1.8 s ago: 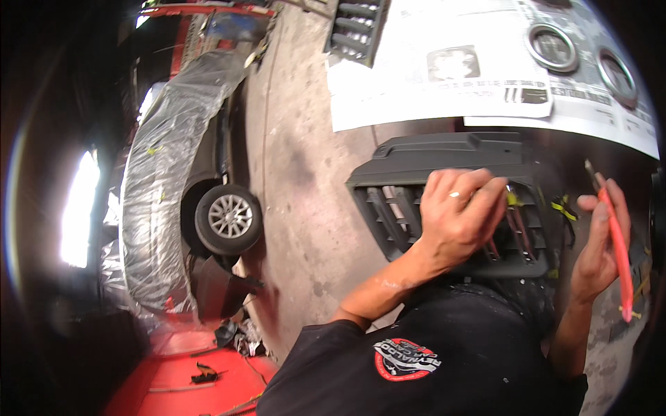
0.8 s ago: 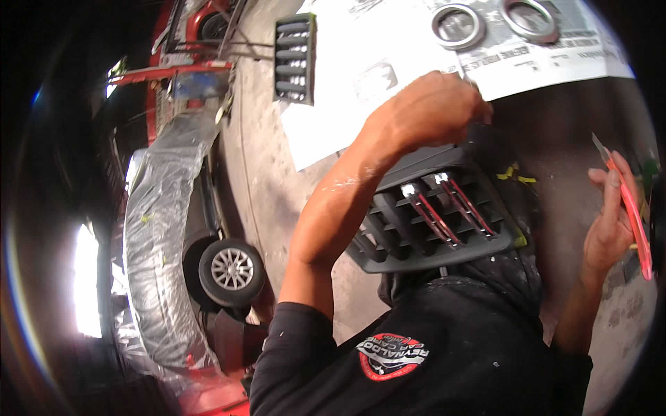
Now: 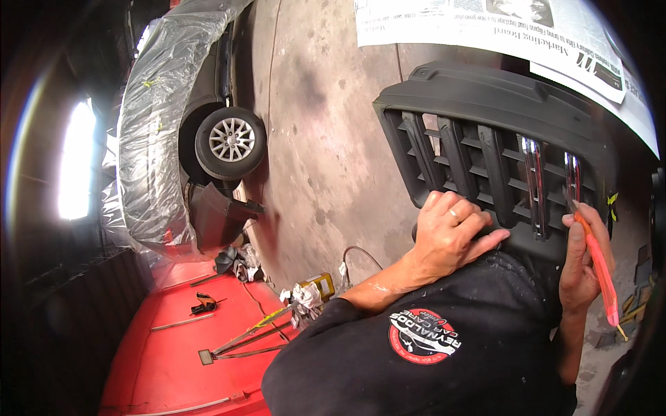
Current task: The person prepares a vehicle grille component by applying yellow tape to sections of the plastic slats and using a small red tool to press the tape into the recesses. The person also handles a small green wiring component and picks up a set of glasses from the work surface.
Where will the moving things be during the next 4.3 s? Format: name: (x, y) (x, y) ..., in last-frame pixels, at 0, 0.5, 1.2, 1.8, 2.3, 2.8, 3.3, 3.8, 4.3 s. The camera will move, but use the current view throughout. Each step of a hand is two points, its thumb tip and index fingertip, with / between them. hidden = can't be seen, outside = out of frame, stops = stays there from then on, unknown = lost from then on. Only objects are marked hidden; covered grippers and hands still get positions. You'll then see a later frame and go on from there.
red utility knife: (598, 262) (578, 234) (543, 230) (550, 231) (549, 215) (549, 224) hidden hidden hidden
crumpled wad of yellow tape: (612, 206) (612, 206) (612, 206) (612, 206) (612, 206) (612, 206) (612, 206) (630, 186) hidden
strip of painted yellow tape: (497, 177) (497, 177) (496, 183) (502, 188) (472, 195) (385, 135) (581, 96) (616, 177) hidden
left hand: (499, 233)/(487, 223) (499, 224)/(495, 218) (485, 222)/(481, 214) (497, 228)/(490, 220) (445, 195)/(441, 188) (344, 173)/(339, 168) (597, 178)/(630, 143) (603, 241)/(604, 226) unknown
right hand: (574, 225)/(576, 206) (553, 201)/(553, 179) (523, 191)/(524, 174) (529, 197)/(529, 180) (527, 183)/(525, 169) (524, 188)/(527, 170) unknown

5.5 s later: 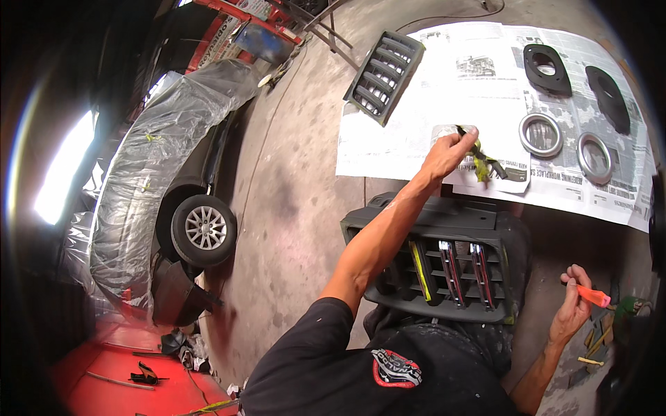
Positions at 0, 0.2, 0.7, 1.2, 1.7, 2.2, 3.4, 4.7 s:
red utility knife: (591, 295) (590, 288) (586, 273) (524, 148) (541, 130) (589, 172) (509, 141) (577, 285)
crumpled wad of yellow tape: (480, 161) (477, 158) (467, 144) (478, 160) (492, 165) (488, 156) (508, 206) (543, 280)
newspaper sheet: (432, 104) (432, 104) (430, 101) (430, 104) (435, 104) (436, 102) (439, 107) (441, 115)
left hand: (478, 142)/(468, 147) (481, 156)/(472, 142) (468, 155)/(456, 140) (471, 171)/(472, 151) (482, 170)/(489, 147) (476, 163)/(480, 134) (491, 210)/(504, 174) (471, 278)/(480, 246)
right hand: (573, 282)/(573, 267) (571, 276)/(572, 262) (567, 267)/(567, 253) (536, 153)/(537, 148) (553, 135)/(559, 137) (593, 185)/(599, 177) (511, 151)/(521, 144) (544, 287)/(556, 272)

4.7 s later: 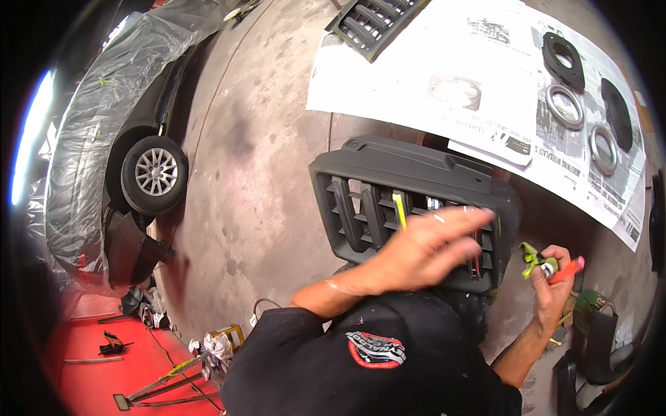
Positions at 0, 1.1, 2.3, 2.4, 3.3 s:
red utility knife: (564, 272) (554, 282) (521, 271) (513, 264) (474, 277)
crumpled wad of yellow tape: (536, 261) (493, 217) (492, 231) (483, 238) (475, 233)
left hand: (471, 250)/(484, 216) (476, 226)/(476, 188) (471, 251)/(490, 204) (484, 272)/(492, 214) (470, 224)/(474, 224)
right hand: (533, 268)/(544, 254) (539, 249)/(537, 235) (493, 256)/(503, 242) (495, 249)/(508, 229) (481, 252)/(490, 248)

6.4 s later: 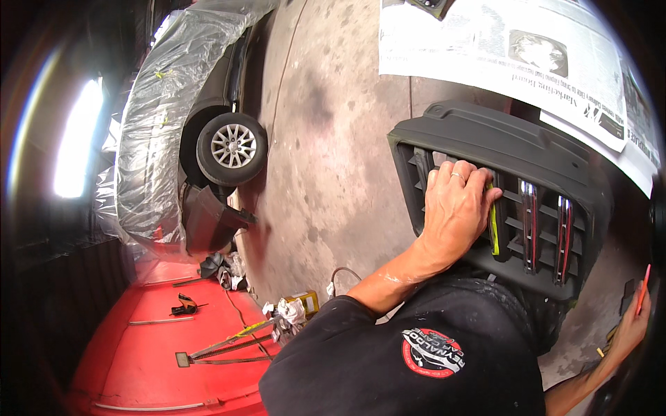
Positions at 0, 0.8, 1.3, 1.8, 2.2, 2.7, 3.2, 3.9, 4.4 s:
red utility knife: (642, 291) (631, 276) (630, 275) (624, 273) (612, 272) (576, 248) (575, 243) (558, 222) (556, 223)
strip of yellow tape: (493, 220) (493, 220) (493, 220) (493, 220) (493, 220) (501, 224) (502, 219) (508, 243) (450, 331)
left hand: (494, 193)/(487, 177) (495, 196)/(487, 178) (495, 198)/(485, 184) (492, 193)/(486, 177) (486, 189)/(486, 178) (483, 181)/(479, 175) (481, 189)/(479, 177) (488, 231)/(489, 228) (421, 309)/(412, 305)
right hand: (638, 295)/(643, 286) (630, 281)/(634, 266) (628, 280)/(633, 263) (625, 277)/(630, 261) (609, 261)/(617, 249) (561, 248)/(585, 262) (562, 245)/(587, 260) (553, 229)/(573, 236) (552, 228)/(574, 237)

